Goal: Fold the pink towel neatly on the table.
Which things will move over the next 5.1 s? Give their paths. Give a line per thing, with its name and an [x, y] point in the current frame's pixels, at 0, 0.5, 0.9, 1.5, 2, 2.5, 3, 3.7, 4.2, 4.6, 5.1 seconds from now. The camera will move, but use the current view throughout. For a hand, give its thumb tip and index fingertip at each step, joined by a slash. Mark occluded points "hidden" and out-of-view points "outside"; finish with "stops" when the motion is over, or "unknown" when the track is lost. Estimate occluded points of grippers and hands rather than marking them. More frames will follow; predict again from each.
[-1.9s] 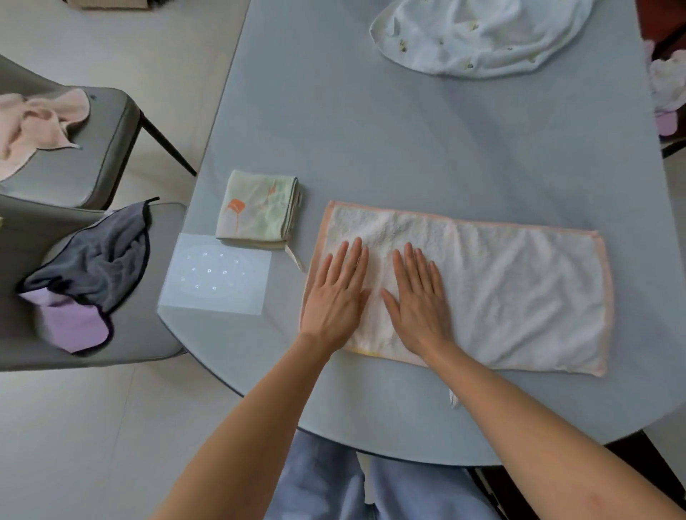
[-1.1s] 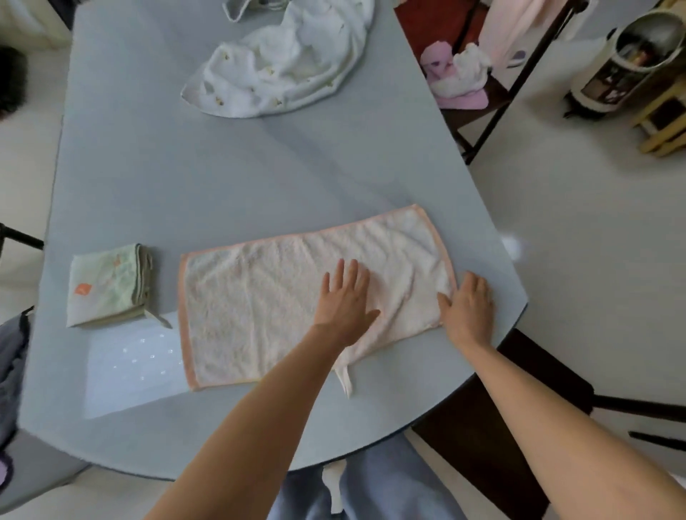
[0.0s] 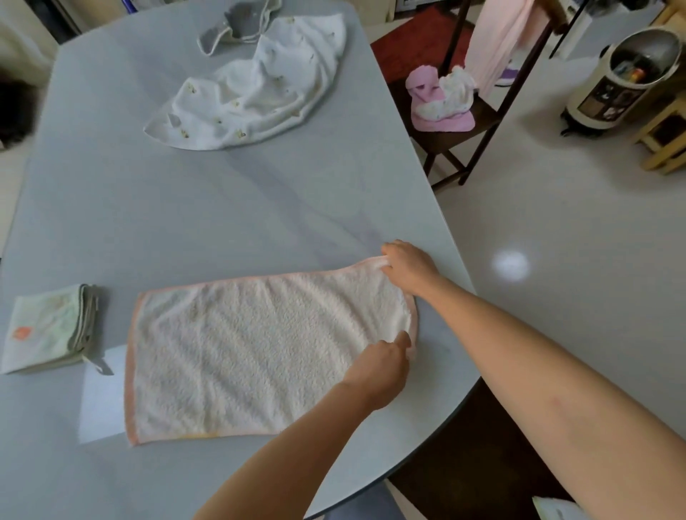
pink towel with white underside: [273, 352] [307, 357] [288, 373] [225, 374] [217, 372] [155, 317] [140, 258] [198, 403] [231, 345] [215, 344] [226, 355]
left hand: [395, 351]/[403, 339] [421, 356]/[402, 388] [232, 369]/[243, 378] [143, 407]/[153, 416] [142, 402]/[139, 418] [69, 296]/[72, 300] [32, 216]/[30, 198] [124, 323]/[133, 321] [166, 306]/[171, 288] [263, 349]/[256, 287] [267, 370]/[270, 306]
right hand: [384, 262]/[387, 258] [425, 254]/[414, 257] [279, 264]/[274, 273] [188, 283]/[185, 288] [176, 290]/[191, 292] [229, 212]/[236, 216] [247, 160]/[233, 140] [277, 293]/[270, 298] [281, 267]/[283, 258] [300, 350]/[306, 335] [322, 380]/[326, 374]

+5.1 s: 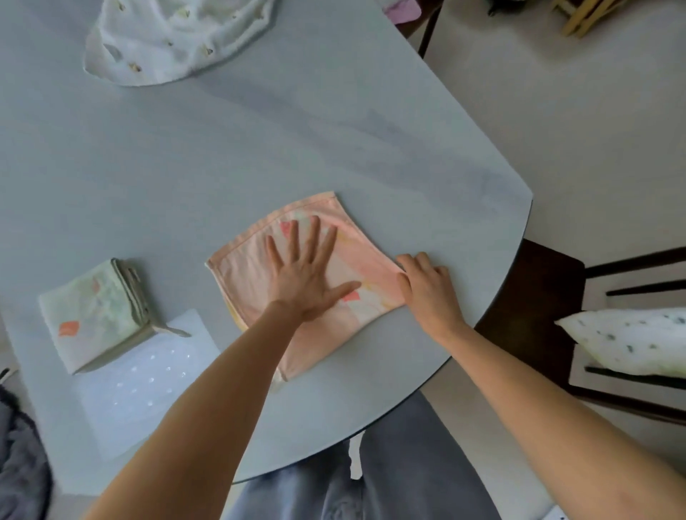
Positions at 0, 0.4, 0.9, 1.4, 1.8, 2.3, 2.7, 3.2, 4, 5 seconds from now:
pink towel with white underside: [308, 284] [315, 287] [315, 287] [315, 287] [315, 287] [314, 286] [339, 292] [340, 297] stops
left hand: [356, 281]/[330, 228] [311, 253]/[297, 221] [304, 253]/[282, 221] [301, 301]/[261, 281] [344, 358]/[310, 317] [349, 338]/[314, 296] [330, 345]/[326, 356] [332, 331]/[315, 334] [328, 376]/[338, 327] [293, 279]/[283, 291]
right hand: [404, 276]/[404, 271] [339, 250]/[339, 220] [370, 278]/[385, 249] [326, 280]/[321, 247] [377, 335]/[348, 304] [376, 293]/[344, 284] [395, 289]/[399, 295] [407, 294]/[401, 285] [386, 332]/[369, 326] [352, 263]/[357, 258]

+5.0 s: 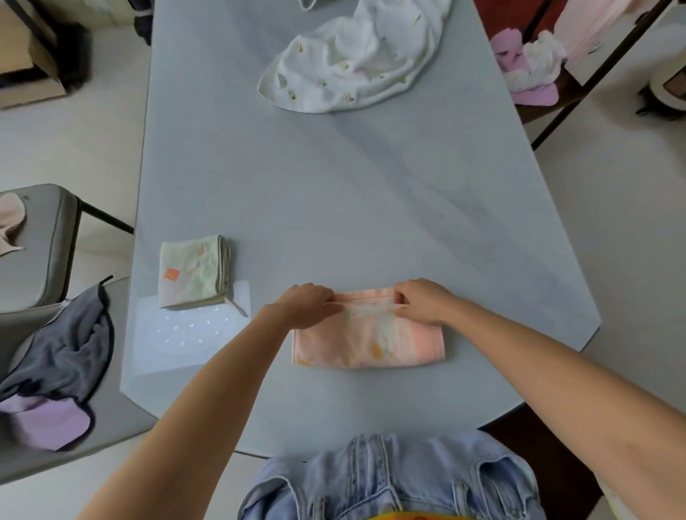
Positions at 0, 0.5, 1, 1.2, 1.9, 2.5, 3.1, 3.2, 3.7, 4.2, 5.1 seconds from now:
pink towel with white underside: [369, 332] [365, 326] [361, 254] [358, 235] [363, 277] [363, 277] [356, 276] [360, 274] [353, 274] [385, 265] [379, 248]
left hand: [339, 301]/[327, 307] [335, 298]/[331, 282] [326, 251]/[327, 243] [313, 263]/[322, 251] [350, 271]/[352, 246] [348, 270]/[325, 241] [301, 255]/[298, 277] [303, 256]/[303, 280] [305, 252]/[303, 260] [421, 273]/[402, 244] [358, 216]/[362, 225]
right hand: [394, 308]/[400, 305] [387, 289]/[390, 276] [397, 254]/[394, 245] [405, 261]/[391, 246] [376, 264]/[371, 241] [385, 266]/[397, 243] [368, 270]/[366, 248] [368, 270]/[367, 247] [358, 276]/[358, 254] [404, 241]/[409, 249] [381, 216]/[375, 212]

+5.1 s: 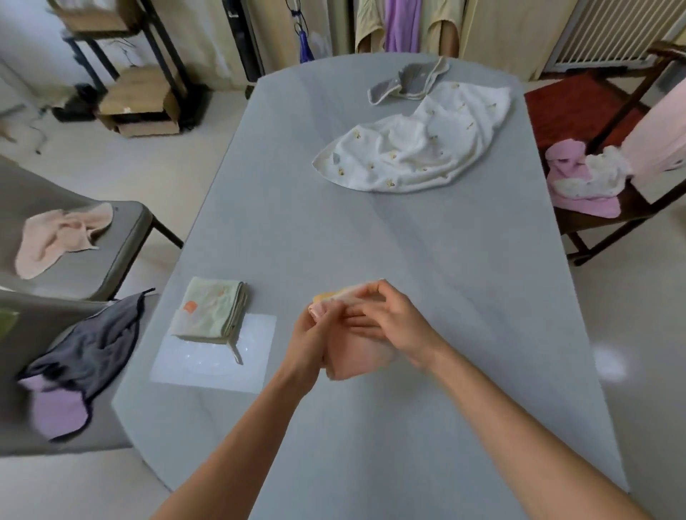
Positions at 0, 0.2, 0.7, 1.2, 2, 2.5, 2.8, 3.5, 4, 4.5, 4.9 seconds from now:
pink towel with white underside: [354, 338] [312, 338] [165, 366] [34, 367] [111, 348] [88, 334] [96, 325] [34, 283] [86, 312] [77, 297] [66, 294]
left hand: [339, 300]/[346, 308] [300, 299]/[307, 302] [195, 312]/[188, 300] [118, 303]/[109, 316] [156, 303]/[167, 312] [154, 302]/[164, 307] [138, 290]/[160, 298] [121, 254]/[141, 233] [156, 309]/[153, 278] [148, 280]/[150, 289] [151, 282]/[152, 287]
right hand: [362, 304]/[356, 299] [339, 289]/[331, 278] [239, 334]/[241, 323] [149, 335]/[171, 329] [182, 308]/[200, 297] [177, 305]/[157, 285] [210, 291]/[182, 276] [144, 271]/[164, 228] [177, 339]/[189, 291] [187, 330]/[191, 284] [185, 300]/[197, 276]

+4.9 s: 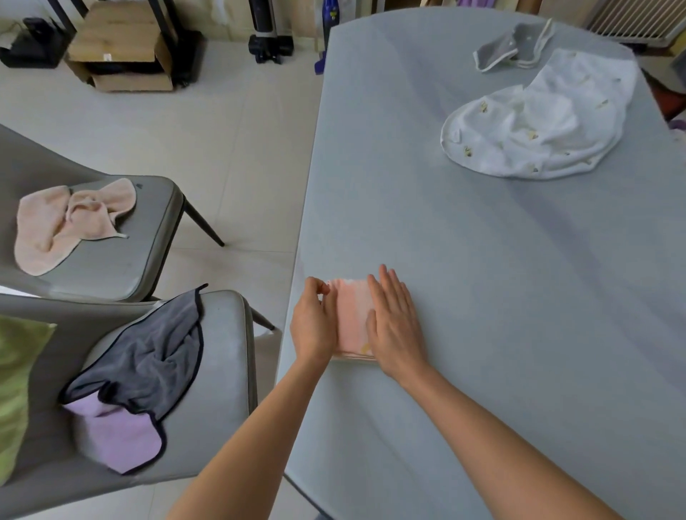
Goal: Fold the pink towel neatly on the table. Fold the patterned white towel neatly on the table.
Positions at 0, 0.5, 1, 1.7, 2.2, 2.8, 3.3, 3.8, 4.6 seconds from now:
patterned white towel with green trim: hidden hidden hidden outside outside outside outside outside [591, 382]
left hand: [328, 288]/[327, 293] [353, 303]/[346, 272] [395, 305]/[393, 281] outside outside outside outside [557, 485]/[557, 469] [608, 383]/[594, 329]
right hand: [379, 311]/[375, 281] [372, 313]/[375, 283] [463, 337]/[461, 321] outside outside outside outside outside outside

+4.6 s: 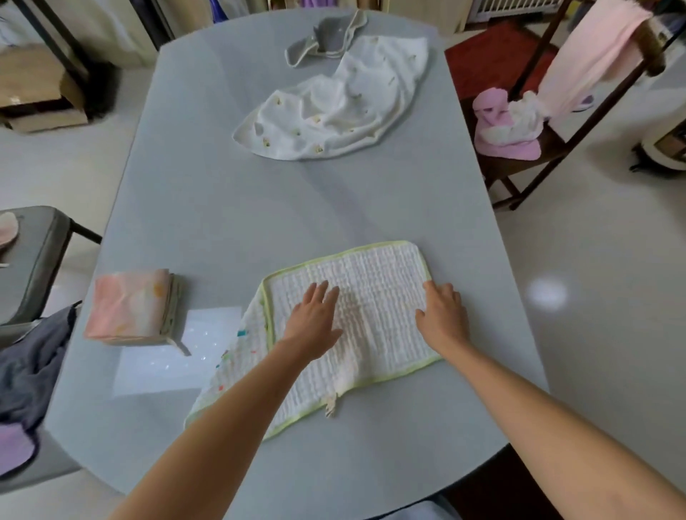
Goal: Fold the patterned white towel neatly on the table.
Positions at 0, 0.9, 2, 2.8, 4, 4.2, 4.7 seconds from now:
patterned white towel with green trim: [338, 327] [367, 346] [304, 350] [318, 355] [398, 346] [401, 326] [274, 330]
left hand: [341, 325]/[334, 280] [332, 344]/[323, 325] [194, 297]/[179, 303] [288, 274]/[293, 276] [421, 275]/[423, 271] [393, 256]/[393, 245] [216, 280]/[227, 274]
right hand: [421, 308]/[427, 288] [400, 331]/[393, 322] [232, 381]/[230, 376] [342, 372]/[338, 378] [461, 337]/[475, 340] [455, 297]/[467, 306] [323, 278]/[338, 286]

